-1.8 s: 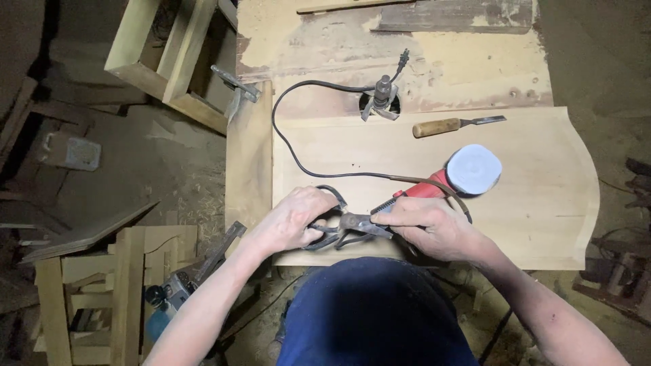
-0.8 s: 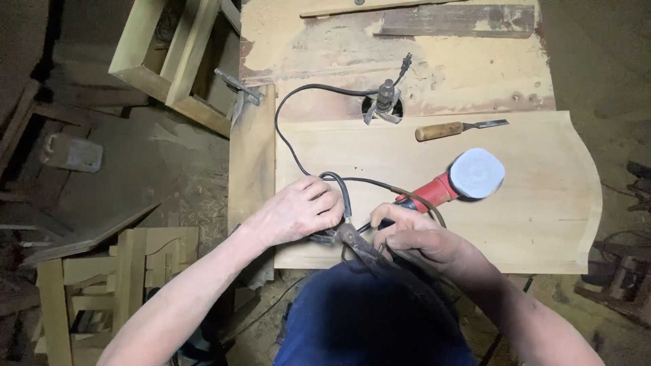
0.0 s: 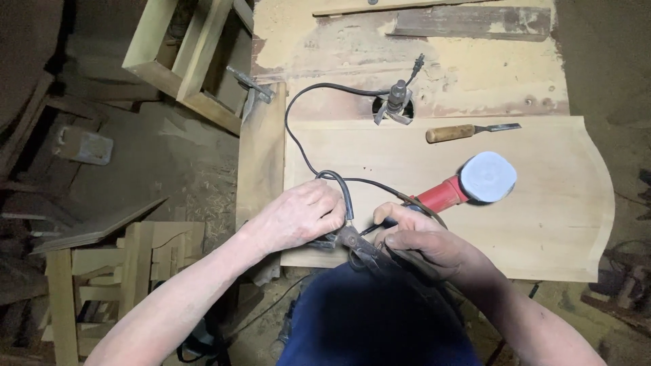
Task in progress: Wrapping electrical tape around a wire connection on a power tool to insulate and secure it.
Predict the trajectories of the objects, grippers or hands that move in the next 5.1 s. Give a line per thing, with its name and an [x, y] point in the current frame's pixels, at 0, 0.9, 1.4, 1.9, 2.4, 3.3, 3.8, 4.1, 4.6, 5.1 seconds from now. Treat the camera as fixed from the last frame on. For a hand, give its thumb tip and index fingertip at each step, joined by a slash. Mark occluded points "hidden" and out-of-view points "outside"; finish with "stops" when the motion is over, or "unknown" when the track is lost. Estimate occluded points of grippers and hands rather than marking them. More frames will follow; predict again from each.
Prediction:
black-handled scissors: [346, 234] [318, 226] [303, 236] stops
roll of black electrical tape: hidden [416, 262] [401, 242] [409, 240] [397, 223] [409, 231] [439, 264] [431, 259] [411, 214] [396, 209]
black power cord of the red grinder: [382, 242] [389, 226] [393, 231] [406, 232] [411, 234] [412, 220] [423, 228] [425, 233] [421, 232] [410, 236]
left hand: [340, 212]/[348, 204] [333, 233]/[332, 226] [403, 256]/[397, 242] [404, 251]/[404, 260] [391, 222]/[397, 213] [424, 252]/[416, 259] [433, 277]/[430, 263] [420, 236]/[422, 227] [411, 234]/[403, 242] [410, 222]/[404, 220]
right hand: [390, 240]/[377, 221] [396, 230]/[387, 210] [413, 238]/[390, 217] [420, 233]/[416, 234] [408, 249]/[402, 237] [414, 224]/[403, 214] [432, 240]/[428, 234] [428, 246]/[429, 234] [411, 242]/[432, 240] [413, 237]/[421, 229]

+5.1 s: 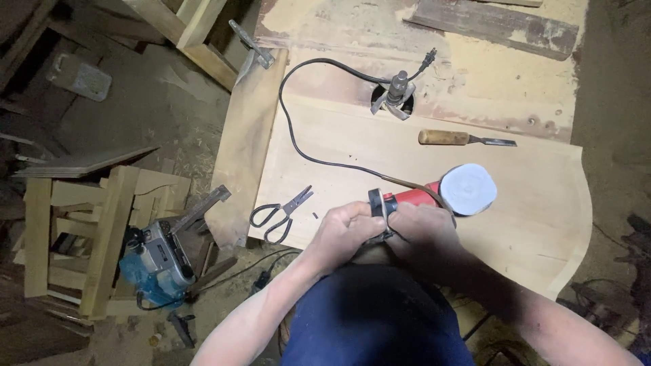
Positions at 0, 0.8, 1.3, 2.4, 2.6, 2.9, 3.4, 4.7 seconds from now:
roll of black electrical tape: [376, 206] [364, 229] [376, 197] [376, 251] [371, 255] [372, 264] [364, 270] [359, 266]
black power cord of the red grinder: [384, 236] [395, 228] [393, 222] [384, 224] [378, 227] [375, 232] [359, 238] [370, 220]
left hand: [386, 222]/[382, 220] [384, 234]/[378, 232] [387, 230]/[379, 206] [376, 226]/[385, 219] [373, 228]/[378, 221] [364, 234]/[368, 234] [363, 226]/[361, 235] [374, 264]/[367, 249]
right hand: [389, 237]/[398, 231] [407, 237]/[406, 236] [401, 249]/[408, 244] [394, 252]/[398, 251] [385, 252]/[391, 244] [391, 255]/[387, 247] [381, 249]/[381, 241] [382, 233]/[379, 224]

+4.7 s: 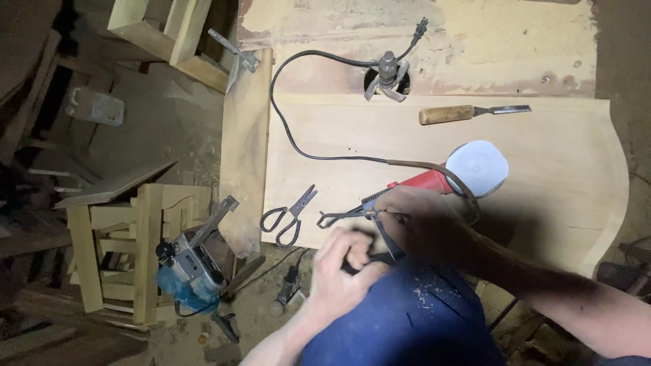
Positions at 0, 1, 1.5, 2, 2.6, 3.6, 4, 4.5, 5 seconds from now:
roll of black electrical tape: [364, 264] [386, 242] [384, 252] [372, 242] [370, 185] [378, 262] [355, 213] [380, 217] [377, 183]
black power cord of the red grinder: [372, 213] [380, 222] [375, 231] [371, 234] [380, 215] [386, 227] [385, 222] [391, 224] [391, 215]
left hand: [380, 260]/[370, 245] [374, 256]/[379, 252] [369, 243]/[383, 226] [361, 236]/[374, 218] [368, 180]/[368, 168] [394, 276]/[401, 273] [366, 213]/[367, 190] [389, 204]/[400, 197] [378, 178]/[375, 160]
right hand: [386, 225]/[383, 216] [388, 223]/[396, 234] [375, 241]/[379, 236] [387, 229]/[384, 245] [396, 224]/[412, 237] [390, 235]/[395, 234] [393, 228]/[393, 228] [391, 226]/[397, 226] [393, 215]/[416, 232]

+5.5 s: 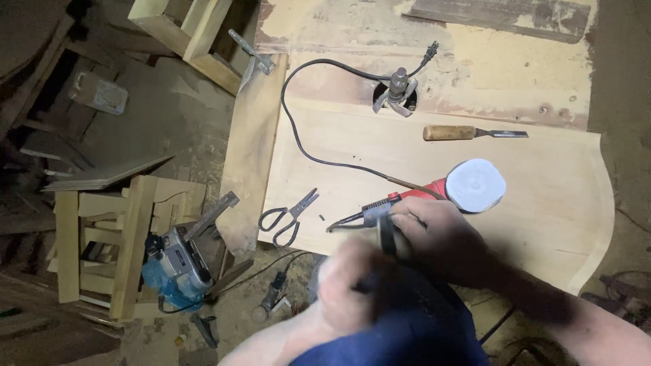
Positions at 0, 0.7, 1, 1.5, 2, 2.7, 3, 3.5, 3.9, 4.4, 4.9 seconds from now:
roll of black electrical tape: [386, 238] [385, 203] [366, 204] [368, 199] [384, 249] [383, 218] [367, 216] [367, 202] [371, 211] [366, 222] [402, 268]
black power cord of the red grinder: [387, 224] [389, 222] [398, 215] [388, 221] [384, 221] [376, 224] [378, 230] [370, 228] [369, 232] [361, 235] [369, 226]
left hand: [383, 266]/[386, 262] [387, 235]/[378, 202] [387, 211]/[389, 197] [391, 194]/[388, 195] [405, 254]/[400, 239] [377, 223]/[376, 225] [370, 230]/[364, 237] [362, 231]/[358, 234] [364, 236]/[358, 240] [359, 232]/[355, 240] [360, 229]/[361, 228]
right hand: [396, 231]/[394, 229] [391, 223]/[393, 221] [390, 221]/[391, 219] [388, 220]/[395, 230] [394, 224]/[387, 228] [391, 220]/[388, 222] [368, 209]/[367, 211] [357, 203]/[359, 180] [362, 209]/[360, 199] [352, 224]/[350, 212] [381, 282]/[381, 255]

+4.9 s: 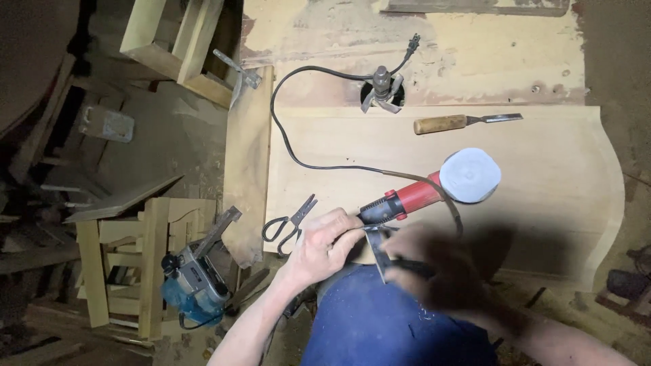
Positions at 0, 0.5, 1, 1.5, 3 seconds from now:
roll of black electrical tape: [405, 267] [379, 238] [377, 243] [365, 217] [379, 248]
black power cord of the red grinder: [369, 228] [375, 233] [373, 240] [372, 244] [381, 262]
left hand: [361, 231]/[361, 230] [372, 237]/[372, 238] [379, 244]/[369, 242] [370, 232]/[359, 235] [371, 263]/[372, 269]
right hand: [385, 283]/[383, 256] [373, 249]/[366, 230] [387, 248]/[371, 230] [381, 254]/[380, 234] [392, 250]/[372, 243]

